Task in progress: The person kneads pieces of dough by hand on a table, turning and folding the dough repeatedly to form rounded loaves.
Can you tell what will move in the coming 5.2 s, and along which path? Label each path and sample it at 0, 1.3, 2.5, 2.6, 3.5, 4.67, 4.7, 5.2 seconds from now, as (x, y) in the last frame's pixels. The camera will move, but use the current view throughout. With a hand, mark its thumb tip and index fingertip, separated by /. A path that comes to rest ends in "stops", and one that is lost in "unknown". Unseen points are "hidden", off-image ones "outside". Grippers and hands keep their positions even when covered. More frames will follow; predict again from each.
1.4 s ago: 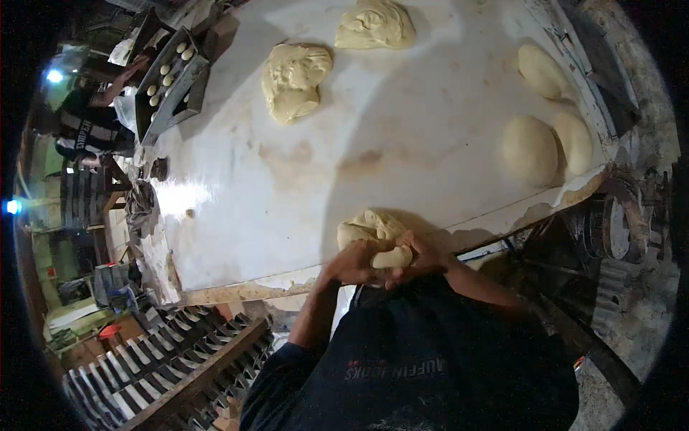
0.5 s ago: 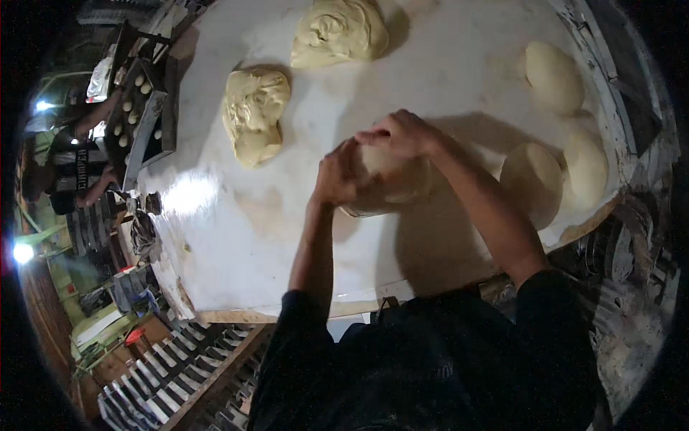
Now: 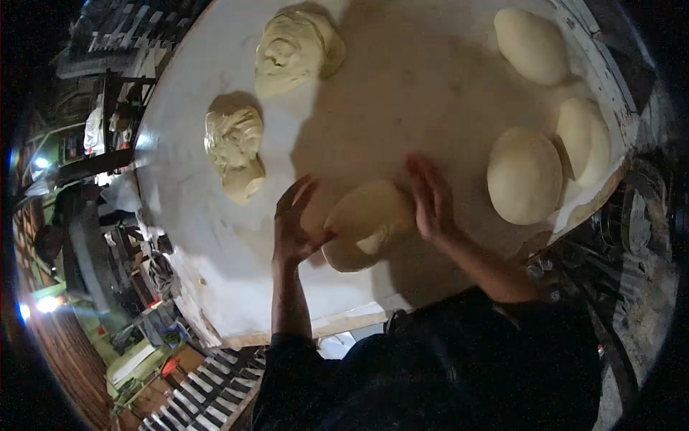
pale dough piece: (367, 224) (368, 280) (460, 77) stops
pale dough piece: (297, 51) (297, 51) (291, 47) (290, 46) (356, 218) (345, 298) (348, 285) (345, 229)
left hand: (357, 228)/(328, 181) (340, 290)/(317, 278) (331, 225)/(312, 211) (324, 246)/(308, 236) (332, 284)/(315, 276) (383, 326)/(366, 312) (389, 327)/(377, 311) (326, 202)/(313, 182)
right hand: (383, 190)/(385, 169) (369, 232)/(376, 214) (314, 84)/(294, 75) (304, 77)/(290, 67) (346, 130)/(335, 97) (388, 314)/(383, 299) (395, 311)/(389, 296) (378, 203)/(393, 173)

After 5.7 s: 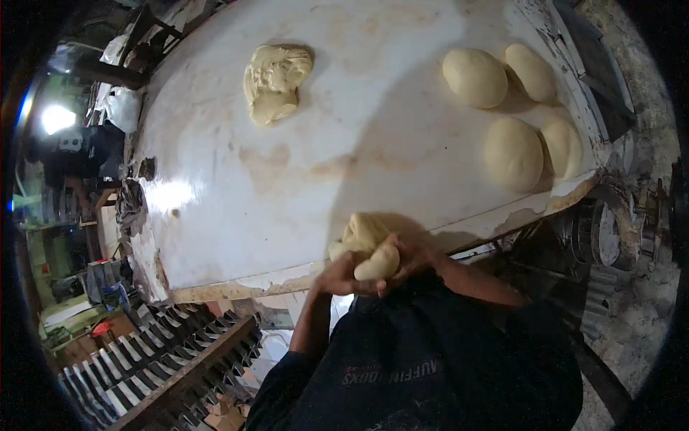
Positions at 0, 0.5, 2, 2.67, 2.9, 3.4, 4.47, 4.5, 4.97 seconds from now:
pale dough piece: (367, 246) (394, 219) (410, 216) (383, 209) (383, 173) (370, 227) (371, 214) (376, 207) (443, 176)
left hand: (387, 277)/(386, 244) (399, 280)/(390, 258) (413, 274)/(405, 255) (396, 202)/(370, 172) (384, 173)/(368, 127) (369, 243)/(350, 199) (370, 218)/(347, 200) (377, 212)/(353, 193) (350, 172)/(327, 147)
right hand: (384, 266)/(364, 236) (408, 279)/(405, 255) (417, 280)/(416, 250) (376, 180)/(385, 177) (415, 130)/(415, 126) (369, 205)/(370, 188) (414, 189)/(402, 201) (421, 188)/(407, 198) (459, 151)/(472, 130)

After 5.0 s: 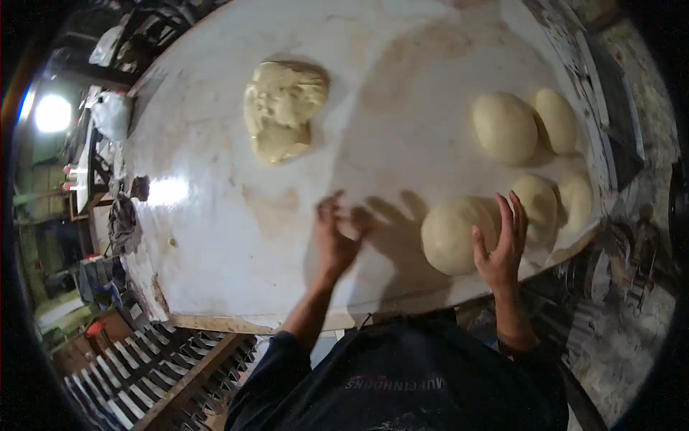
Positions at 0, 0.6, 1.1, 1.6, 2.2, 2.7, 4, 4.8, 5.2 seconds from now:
pale dough piece: (283, 109) (230, 118) (277, 180) (293, 160) (283, 281) (333, 283) (344, 284) (341, 257) (316, 305)
left hand: (364, 224)/(342, 195) (194, 132)/(197, 127) (233, 196)/(226, 172) (304, 130)/(295, 105) (293, 304)/(274, 295) (310, 307)/(308, 286) (353, 343)/(351, 318) (348, 283)/(334, 251) (323, 338)/(310, 310)
right hand: (483, 223)/(499, 200) (243, 123)/(235, 109) (288, 157)/(279, 140) (290, 245)/(318, 194) (311, 293)/(294, 282) (367, 313)/(351, 308) (355, 337)/(360, 324) (338, 277)/(342, 248) (320, 349)/(323, 317)

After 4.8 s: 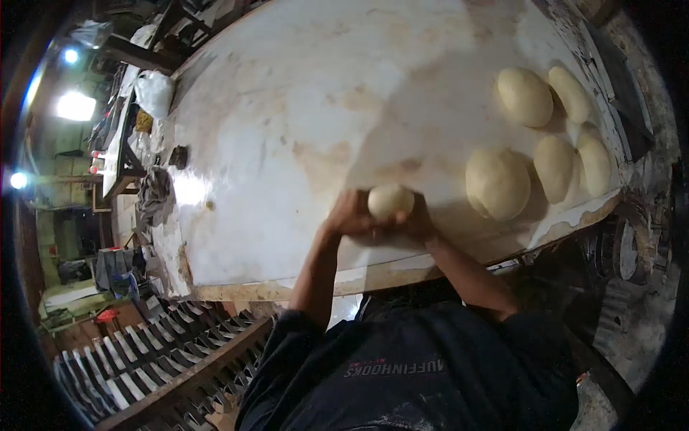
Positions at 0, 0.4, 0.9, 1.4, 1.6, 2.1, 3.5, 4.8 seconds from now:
pale dough piece: (390, 207) (368, 242) (389, 198) (396, 201) (372, 265) (407, 238) (373, 231) (452, 101)
left hand: (399, 226)/(382, 202) (375, 274)/(361, 249) (359, 176)/(340, 173) (397, 223)/(388, 188) (385, 292)/(391, 268) (414, 294)/(406, 266) (377, 243)/(360, 210) (447, 107)/(419, 91)
right hand: (387, 224)/(390, 199) (373, 285)/(376, 252) (398, 173)/(417, 156) (390, 217)/(388, 197) (382, 280)/(368, 260) (417, 299)/(416, 269) (378, 210)/(381, 191) (493, 80)/(476, 94)

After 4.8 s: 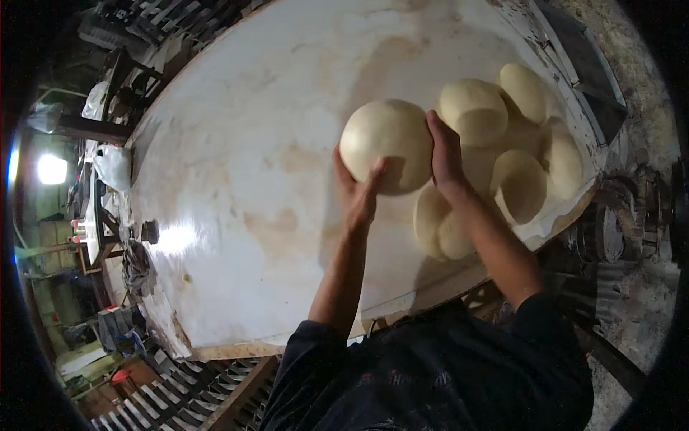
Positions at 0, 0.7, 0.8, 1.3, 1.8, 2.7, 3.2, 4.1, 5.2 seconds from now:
pale dough piece: (386, 147) (400, 131) stops
pale dough piece: hidden (493, 420) (493, 420) (493, 420) (495, 416) (309, 345) (292, 270) (290, 348) (298, 323)
left hand: (378, 162)/(350, 142) (340, 145)/(351, 142) (337, 154)/(346, 151) (440, 293)/(443, 283) (442, 404)/(451, 398) (316, 355)/(321, 348) (242, 246)/(218, 245) (288, 362)/(270, 351) (318, 343)/(311, 307)
right hand: (431, 110)/(416, 126) (498, 343)/(510, 338) (521, 389)/(531, 387) outside/(469, 429) (491, 422)/(492, 413) (349, 378)/(347, 357) (351, 243)/(343, 235) (302, 351)/(298, 336) (307, 330)/(299, 298)

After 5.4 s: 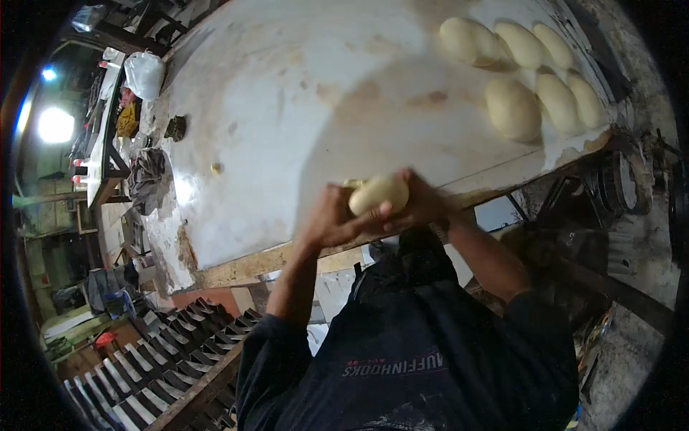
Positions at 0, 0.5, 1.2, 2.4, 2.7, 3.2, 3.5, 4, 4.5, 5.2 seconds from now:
pale dough piece: (378, 195) (387, 176) (382, 184) (394, 136) (390, 125) (369, 180) (359, 170) (360, 190) (379, 115) (389, 43)
left hand: (387, 232)/(377, 213) (386, 191)/(375, 176) (393, 206)/(388, 174) (403, 153)/(379, 123) (385, 130)/(364, 97) (372, 187)/(361, 153) (361, 150)/(338, 125) (329, 184)/(309, 171) (375, 120)/(350, 117) (349, 106)/(344, 99)
right hand: (383, 228)/(375, 197) (400, 186)/(407, 165) (389, 196)/(378, 170) (372, 118)/(383, 126) (400, 99)/(392, 103) (373, 158)/(373, 157) (353, 132)/(366, 120) (378, 142)/(383, 143) (419, 96)/(399, 105) (491, 253)/(497, 243)

